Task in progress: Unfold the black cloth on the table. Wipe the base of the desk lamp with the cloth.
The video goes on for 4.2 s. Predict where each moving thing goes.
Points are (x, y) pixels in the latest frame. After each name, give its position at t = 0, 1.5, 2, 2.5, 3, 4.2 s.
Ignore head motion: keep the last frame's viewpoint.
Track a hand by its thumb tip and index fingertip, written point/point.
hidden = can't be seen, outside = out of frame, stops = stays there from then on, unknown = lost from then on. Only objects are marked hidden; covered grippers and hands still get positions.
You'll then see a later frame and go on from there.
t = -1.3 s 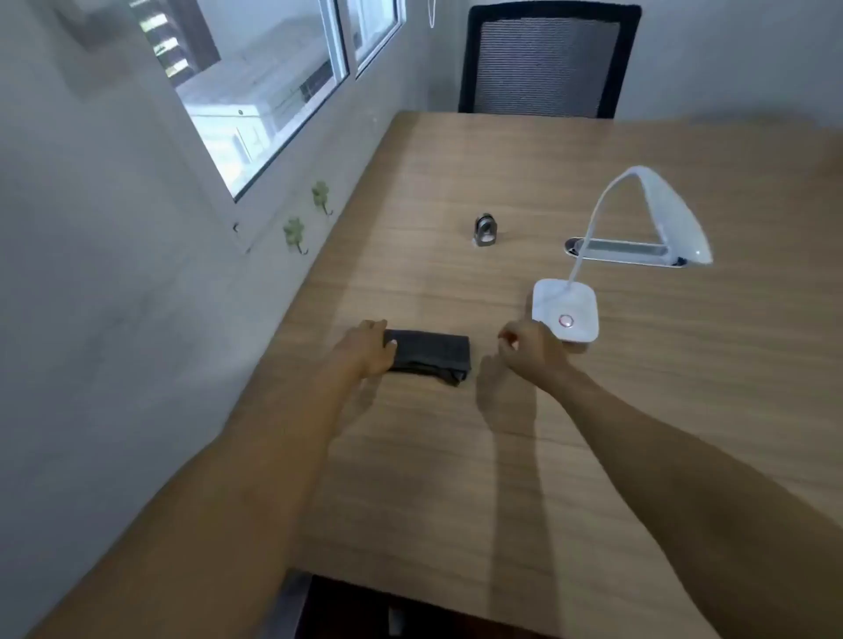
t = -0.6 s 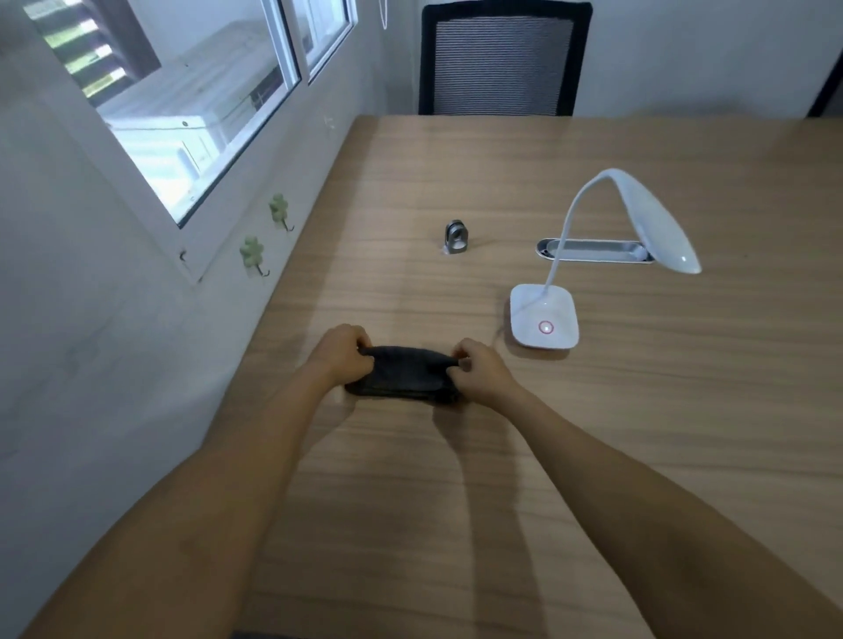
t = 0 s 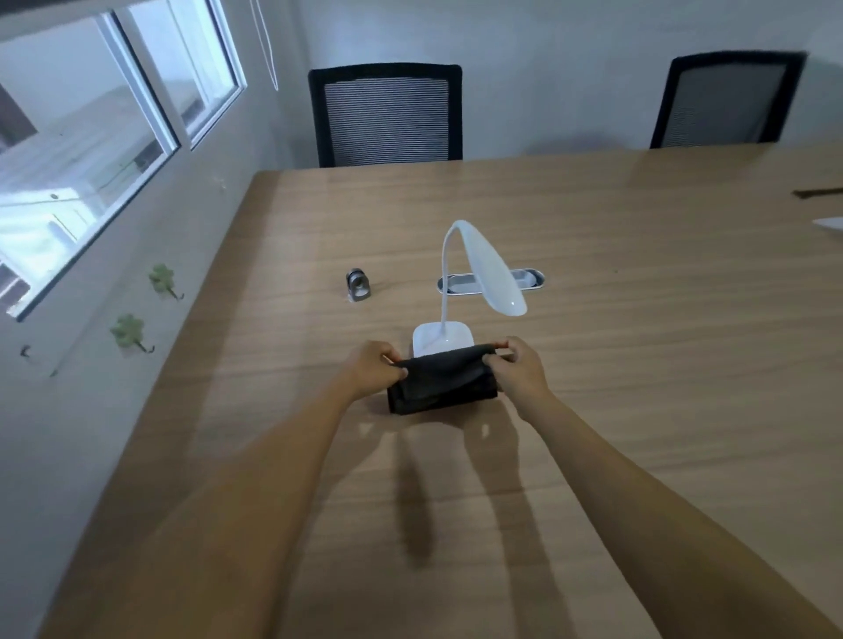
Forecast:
black cloth: (444, 379) (451, 413) (443, 402) (458, 422) (466, 436) (461, 358)
left hand: (403, 371)/(401, 368) (430, 441)/(409, 405) (395, 380)/(393, 387) (408, 379)/(404, 382) (439, 383)/(426, 380) (478, 215)/(470, 234)
right hand: (487, 357)/(487, 353) (477, 387)/(477, 386) (482, 373)/(486, 386) (495, 366)/(467, 379) (500, 392)/(462, 399) (422, 369)/(447, 336)

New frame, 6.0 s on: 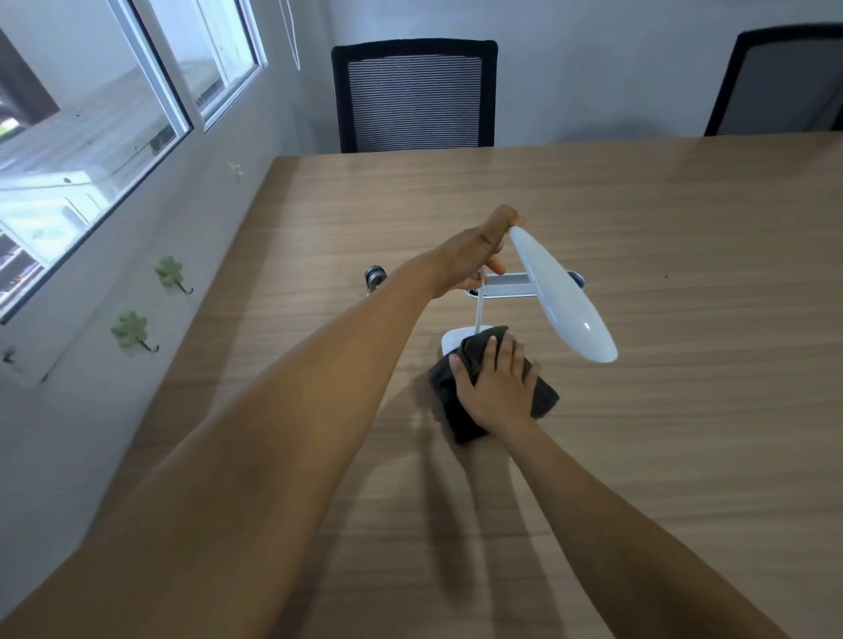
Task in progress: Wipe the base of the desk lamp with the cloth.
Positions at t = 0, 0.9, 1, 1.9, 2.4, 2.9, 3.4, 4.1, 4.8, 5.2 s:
black cloth: (489, 385) (486, 382) (487, 380) (517, 387) (513, 382) (500, 372) (491, 379) (481, 389) (482, 370) (486, 404)
left hand: (535, 218)/(511, 256) (536, 224)/(513, 264) (535, 224)/(511, 263) (530, 223)/(504, 261) (532, 220)/(510, 260) (534, 222)/(520, 263) (536, 221)/(528, 258) (530, 222)/(524, 259) (532, 223)/(507, 263) (540, 227)/(510, 265)
right hand: (457, 358)/(497, 337) (461, 350)/(505, 329) (474, 343)/(506, 333) (526, 362)/(544, 373) (485, 358)/(478, 332) (480, 365)/(477, 331) (461, 386)/(461, 349) (452, 397)/(448, 370) (488, 380)/(470, 354) (494, 417)/(472, 386)

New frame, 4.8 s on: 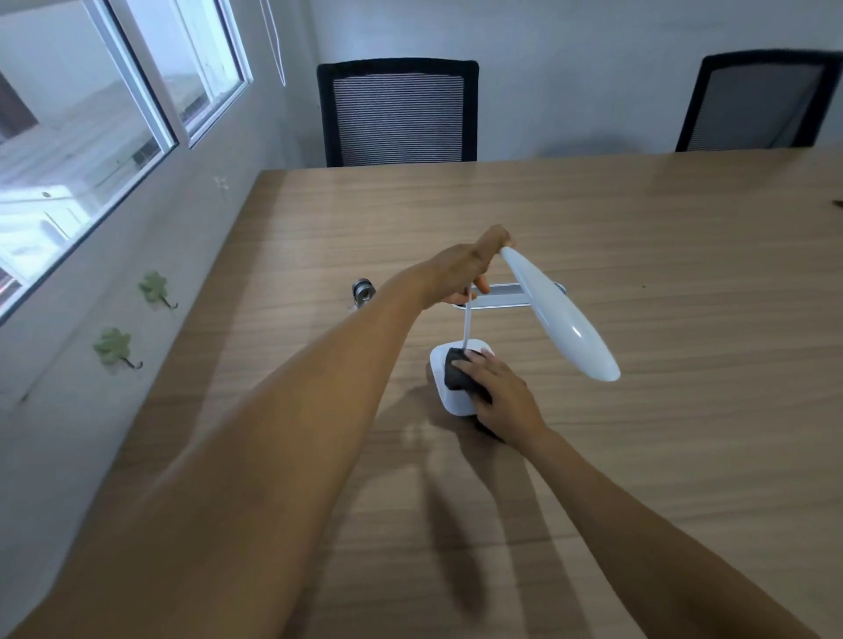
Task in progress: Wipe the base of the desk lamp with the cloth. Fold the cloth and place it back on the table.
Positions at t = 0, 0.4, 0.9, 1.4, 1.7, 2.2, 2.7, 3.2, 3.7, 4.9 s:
black cloth: (469, 381) (473, 414) (508, 406) (509, 402) (487, 391) (489, 388) (497, 388) (505, 392) (521, 408) (317, 454)
left hand: (514, 239)/(491, 277) (522, 243)/(494, 279) (524, 243)/(495, 281) (518, 244)/(490, 283) (512, 244)/(498, 283) (519, 243)/(498, 280) (523, 243)/(508, 286) (521, 239)/(509, 279) (452, 255)/(453, 264) (288, 445)/(282, 449)
right hand: (475, 391)/(457, 365) (481, 427)/(460, 397) (502, 390)/(496, 370) (506, 378)/(502, 362) (470, 395)/(463, 361) (477, 380)/(472, 355) (489, 366)/(483, 345) (497, 382)/(484, 357) (527, 383)/(516, 371) (335, 421)/(338, 407)

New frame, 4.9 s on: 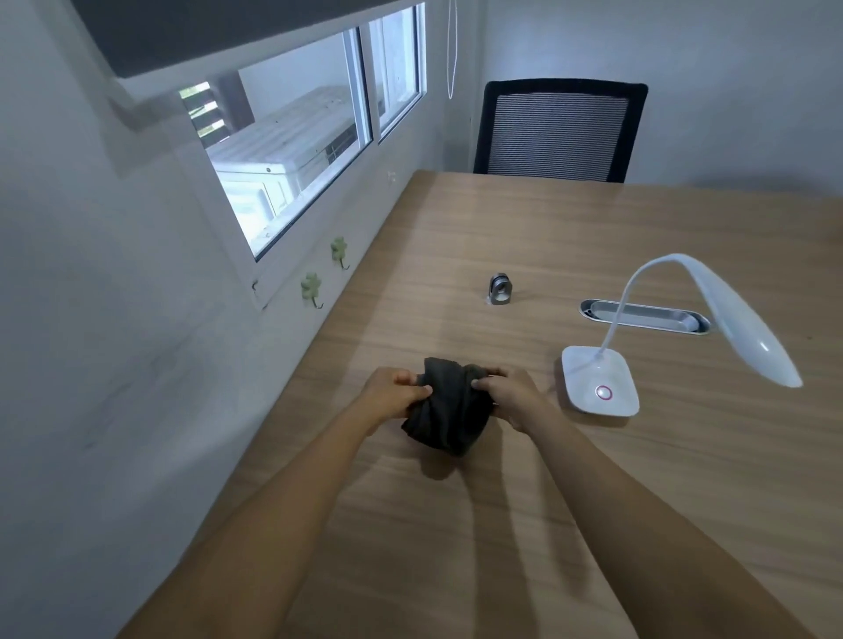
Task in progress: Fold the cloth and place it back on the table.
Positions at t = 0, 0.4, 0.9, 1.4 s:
left hand: (430, 391)/(424, 393) (412, 430)/(402, 427) (406, 432)/(404, 427) (420, 427)/(430, 396)
right hand: (470, 383)/(470, 373) (453, 409)/(476, 399) (502, 442)/(512, 440) (467, 431)/(473, 401)

